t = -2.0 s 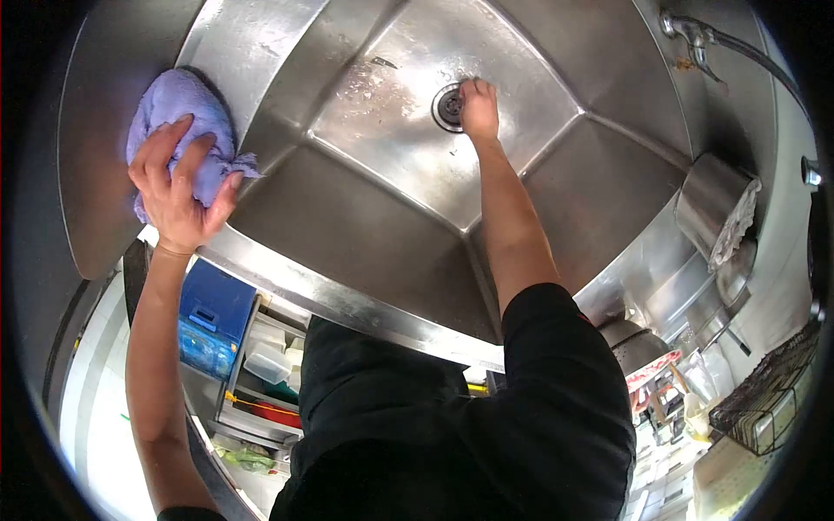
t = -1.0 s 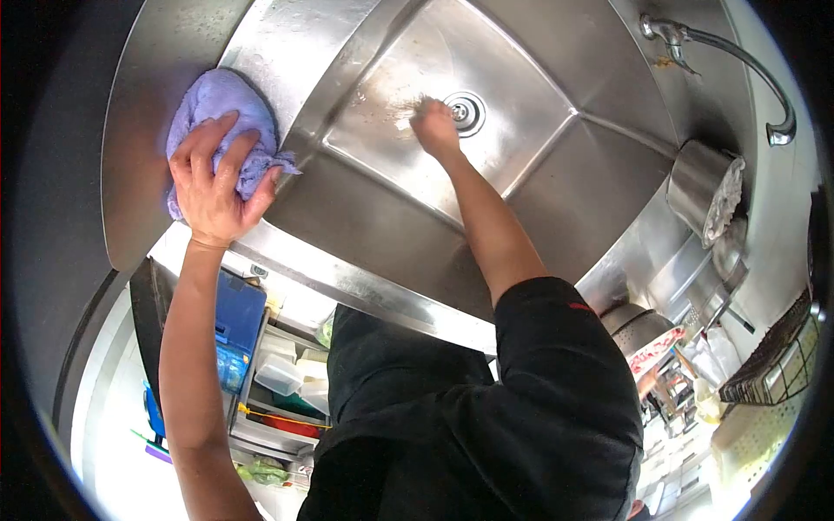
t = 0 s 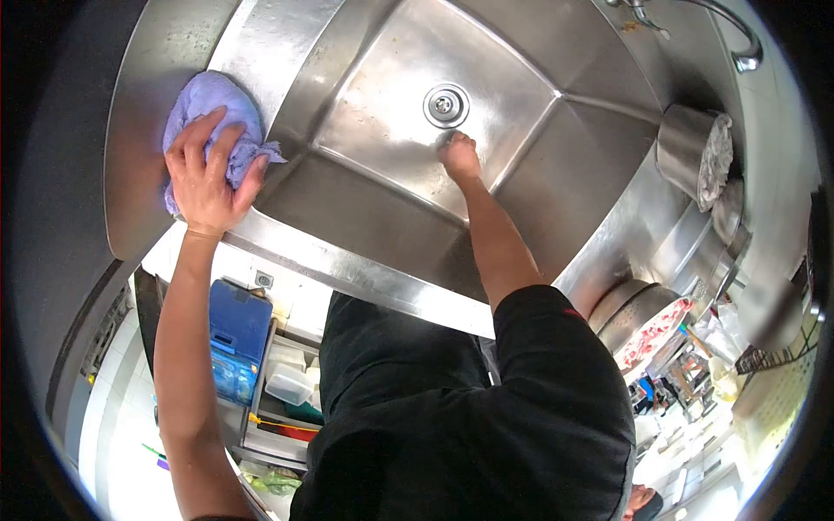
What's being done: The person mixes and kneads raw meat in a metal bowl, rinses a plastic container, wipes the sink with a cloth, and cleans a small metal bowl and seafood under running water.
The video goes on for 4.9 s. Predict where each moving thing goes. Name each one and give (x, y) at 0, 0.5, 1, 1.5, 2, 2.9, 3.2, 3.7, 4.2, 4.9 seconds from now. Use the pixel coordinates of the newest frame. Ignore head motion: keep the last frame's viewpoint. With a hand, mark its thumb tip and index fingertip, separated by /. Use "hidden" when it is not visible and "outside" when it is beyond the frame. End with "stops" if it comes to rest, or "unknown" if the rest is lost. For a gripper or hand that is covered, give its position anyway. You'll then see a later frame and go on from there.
small clump of food scraps: (446, 139) (506, 191) (541, 393) hidden hidden hidden hidden hidden hidden hidden
left hand: (255, 158)/(240, 123) (257, 172)/(236, 137) (267, 193)/(238, 149) (321, 236)/(303, 182) (412, 386)/(419, 368) (435, 427)/(429, 420) (380, 392)/(364, 384) (370, 348)/(359, 329) (385, 369)/(376, 343) (476, 299)/(471, 276)
right hand: (447, 149)/(453, 140) (509, 193)/(510, 185) (543, 394)/(541, 391) (446, 410)/(444, 410) (493, 480)/(491, 480) (551, 411)/(554, 409) (455, 393)/(452, 389) (504, 386)/(508, 381) (571, 328)/(587, 332) (673, 218)/(681, 219)

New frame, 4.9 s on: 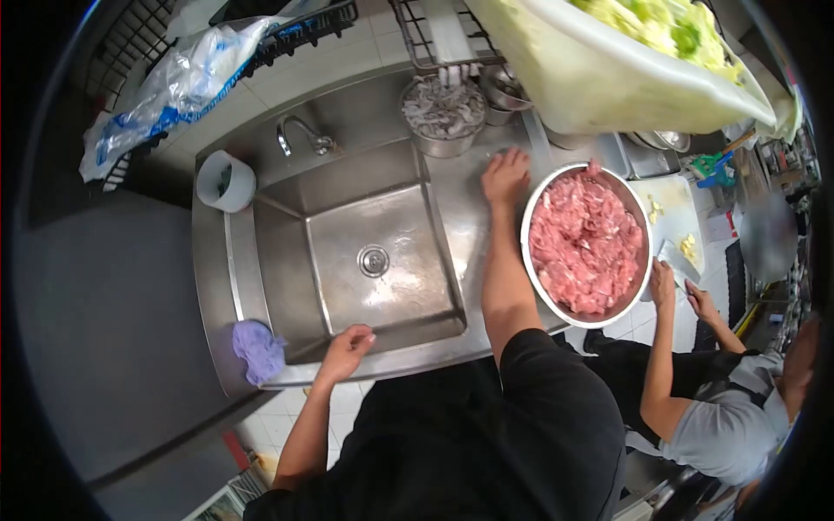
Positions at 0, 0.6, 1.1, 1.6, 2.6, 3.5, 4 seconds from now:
left hand: (371, 339)/(369, 332) (337, 137)/(338, 134) (352, 205)/(357, 208) (312, 191)/(322, 187) (346, 138)/(345, 146) (392, 297)/(385, 295) (391, 332)/(382, 323)
right hand: (481, 163)/(497, 150) (464, 200)/(485, 185) (367, 214)/(367, 214) (314, 163)/(307, 173) (411, 345)/(421, 348) (476, 438)/(477, 436) (483, 483)/(481, 483)

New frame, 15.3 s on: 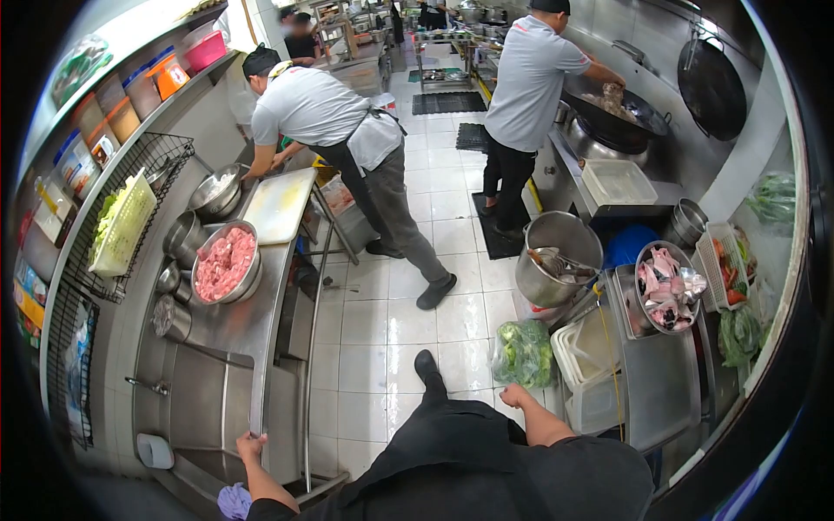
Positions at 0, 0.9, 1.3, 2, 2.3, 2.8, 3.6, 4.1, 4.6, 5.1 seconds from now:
right hand: (498, 393)/(505, 398) (500, 395)/(505, 401) (498, 396)/(504, 400) (499, 397)/(504, 401) (498, 396)/(503, 399) (498, 396)/(503, 400) (499, 398)/(503, 403) (490, 392)/(495, 398) (467, 359)/(475, 365) (391, 278)/(398, 281)

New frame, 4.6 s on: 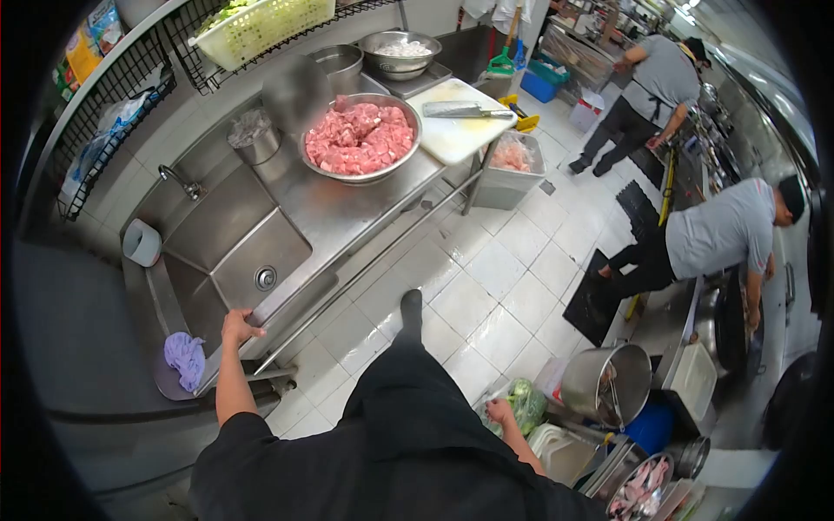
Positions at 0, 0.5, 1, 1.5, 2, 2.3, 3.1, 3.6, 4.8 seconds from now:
small metal bowl: (285, 96) (285, 96) (285, 96) (286, 94) (256, 112) (244, 179) (254, 257) (238, 264) (206, 223)
left hand: (261, 335)/(249, 310) (261, 336)/(261, 304) (252, 207)/(247, 213) (279, 94)/(278, 108) (255, 132)/(253, 132) (249, 202)/(246, 202) (254, 281)/(253, 288) (235, 287)/(234, 292) (201, 241)/(197, 244)
right hand: (486, 402)/(485, 410) (496, 282)/(499, 288) (480, 246)/(485, 251) (512, 244)/(513, 252) (529, 243)/(535, 247) (437, 206)/(439, 211) (269, 263)/(256, 272) (246, 272)/(235, 271) (205, 236)/(205, 232)

